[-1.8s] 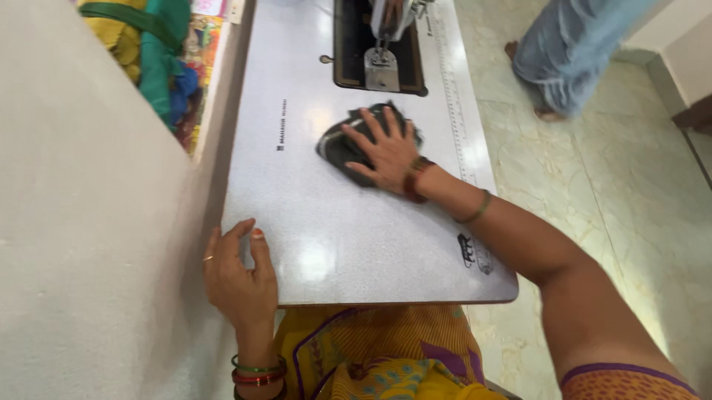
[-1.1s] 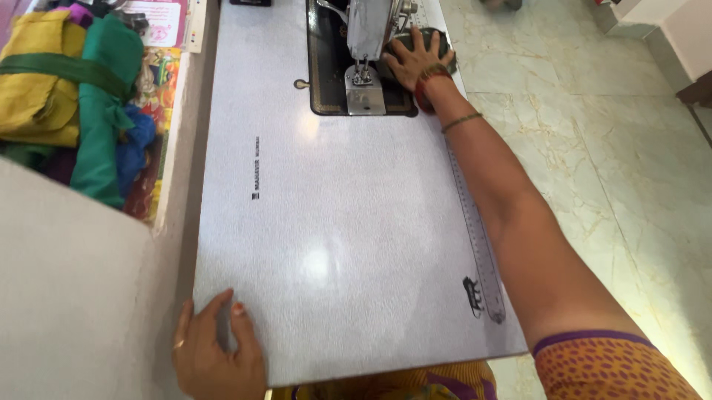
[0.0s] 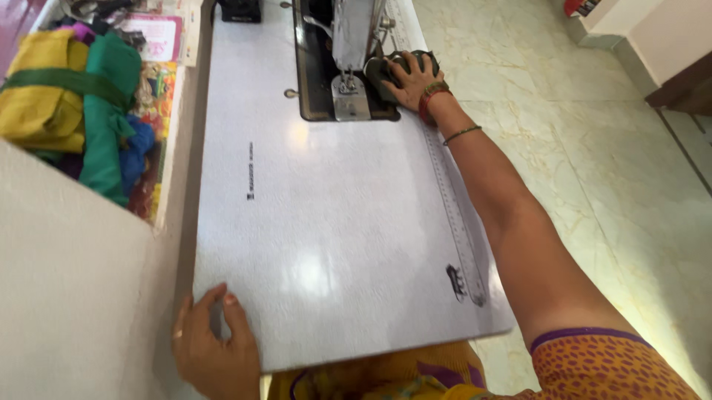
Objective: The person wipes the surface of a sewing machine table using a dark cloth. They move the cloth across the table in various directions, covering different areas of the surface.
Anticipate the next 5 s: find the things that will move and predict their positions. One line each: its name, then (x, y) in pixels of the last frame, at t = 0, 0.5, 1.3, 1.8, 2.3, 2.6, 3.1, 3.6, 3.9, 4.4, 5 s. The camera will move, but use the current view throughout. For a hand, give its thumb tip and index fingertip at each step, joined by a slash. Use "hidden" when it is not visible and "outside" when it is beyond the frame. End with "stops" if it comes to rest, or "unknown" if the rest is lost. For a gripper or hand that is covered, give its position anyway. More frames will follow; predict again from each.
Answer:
dark cloth: (400, 76) (426, 200) (315, 297) (422, 279) (389, 330) (378, 291) (390, 280) (299, 278) (202, 303) (425, 267) (223, 242)
left hand: (229, 297)/(223, 291) (228, 303)/(224, 296) (224, 306)/(224, 301) (227, 310)/(226, 302) (230, 309)/(226, 300) (233, 311)/(227, 302) (415, 318)/(393, 269) (370, 293)/(347, 256) (277, 288)/(244, 261) (480, 310)/(466, 269) (291, 243)/(266, 211)
right hand: (385, 87)/(387, 60) (419, 229)/(412, 191) (296, 336)/(287, 287) (406, 302)/(401, 265) (404, 331)/(392, 306) (467, 265)/(451, 240) (458, 297)/(457, 257) (454, 293)/(453, 257) (455, 290)/(455, 251) (493, 298)/(486, 239) (488, 309)/(479, 251)

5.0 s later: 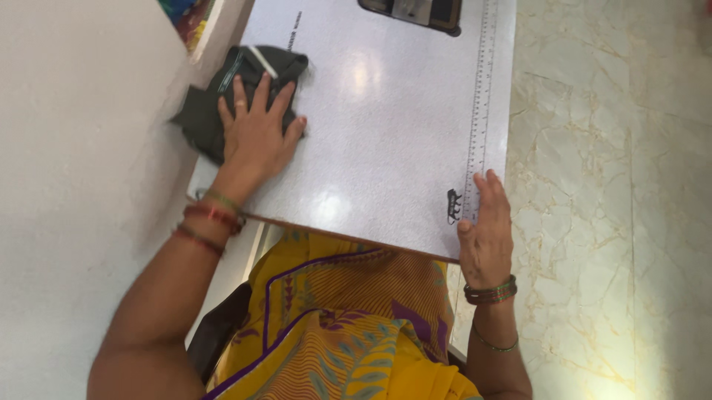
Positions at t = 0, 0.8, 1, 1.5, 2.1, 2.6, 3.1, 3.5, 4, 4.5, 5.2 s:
dark cloth: (243, 102) (446, 188) (366, 176) (370, 190) (372, 149) (429, 83) (339, 211) (460, 76) (428, 223) (474, 63) (467, 144)
left hand: (302, 119)/(288, 83) (465, 246)/(484, 207) (401, 227)/(411, 187) (334, 172)/(343, 126) (282, 148)/(263, 123) (290, 152)/(274, 130) (287, 154)/(268, 130) (290, 153)/(272, 133) (290, 158)/(271, 135) (294, 154)/(274, 135) (293, 158)/(276, 137)
right hand: (464, 220)/(479, 175) (498, 226)/(514, 180) (459, 221)/(487, 177) (351, 226)/(369, 178) (347, 194)/(364, 150) (410, 90)/(423, 46) (346, 245)/(308, 205) (445, 81)/(447, 44) (416, 252)/(409, 200) (453, 67)/(484, 25) (444, 158)/(458, 110)

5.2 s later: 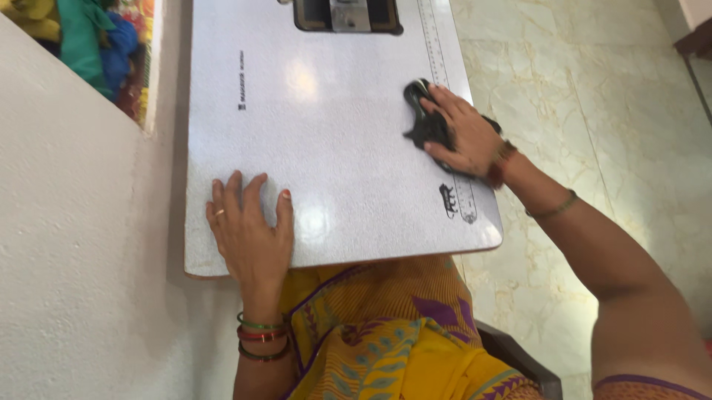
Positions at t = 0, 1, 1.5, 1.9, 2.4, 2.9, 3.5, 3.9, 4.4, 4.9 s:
dark cloth: (443, 128) (218, 222) (259, 58) (398, 65) (280, 199) (366, 61) (421, 238) (417, 235) (221, 269) (440, 241)
left hand: (285, 194)/(261, 178) (128, 249)/(144, 214) (208, 195)/(201, 182) (212, 194)/(197, 183) (198, 202)/(179, 183) (192, 204)/(173, 184) (197, 211)/(182, 197) (137, 252)/(177, 205) (151, 251)/(183, 214) (168, 246)/(179, 212)
right hand: (428, 148)/(427, 98) (232, 252)/(165, 219) (251, 71)/(242, 26) (390, 79)/(395, 28) (281, 237)/(246, 181) (356, 72)/(358, 25) (422, 269)/(398, 218) (403, 243)/(399, 216) (219, 281)/(195, 258) (414, 236)/(427, 227)

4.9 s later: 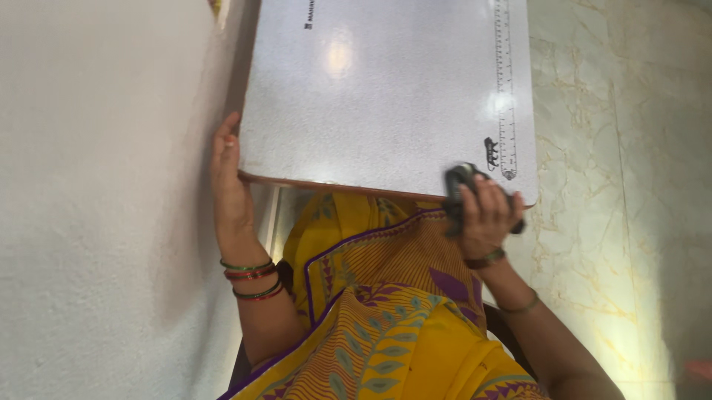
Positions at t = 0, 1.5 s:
dark cloth: (473, 200) (412, 58)
right hand: (445, 197)/(464, 184) (596, 4)/outside

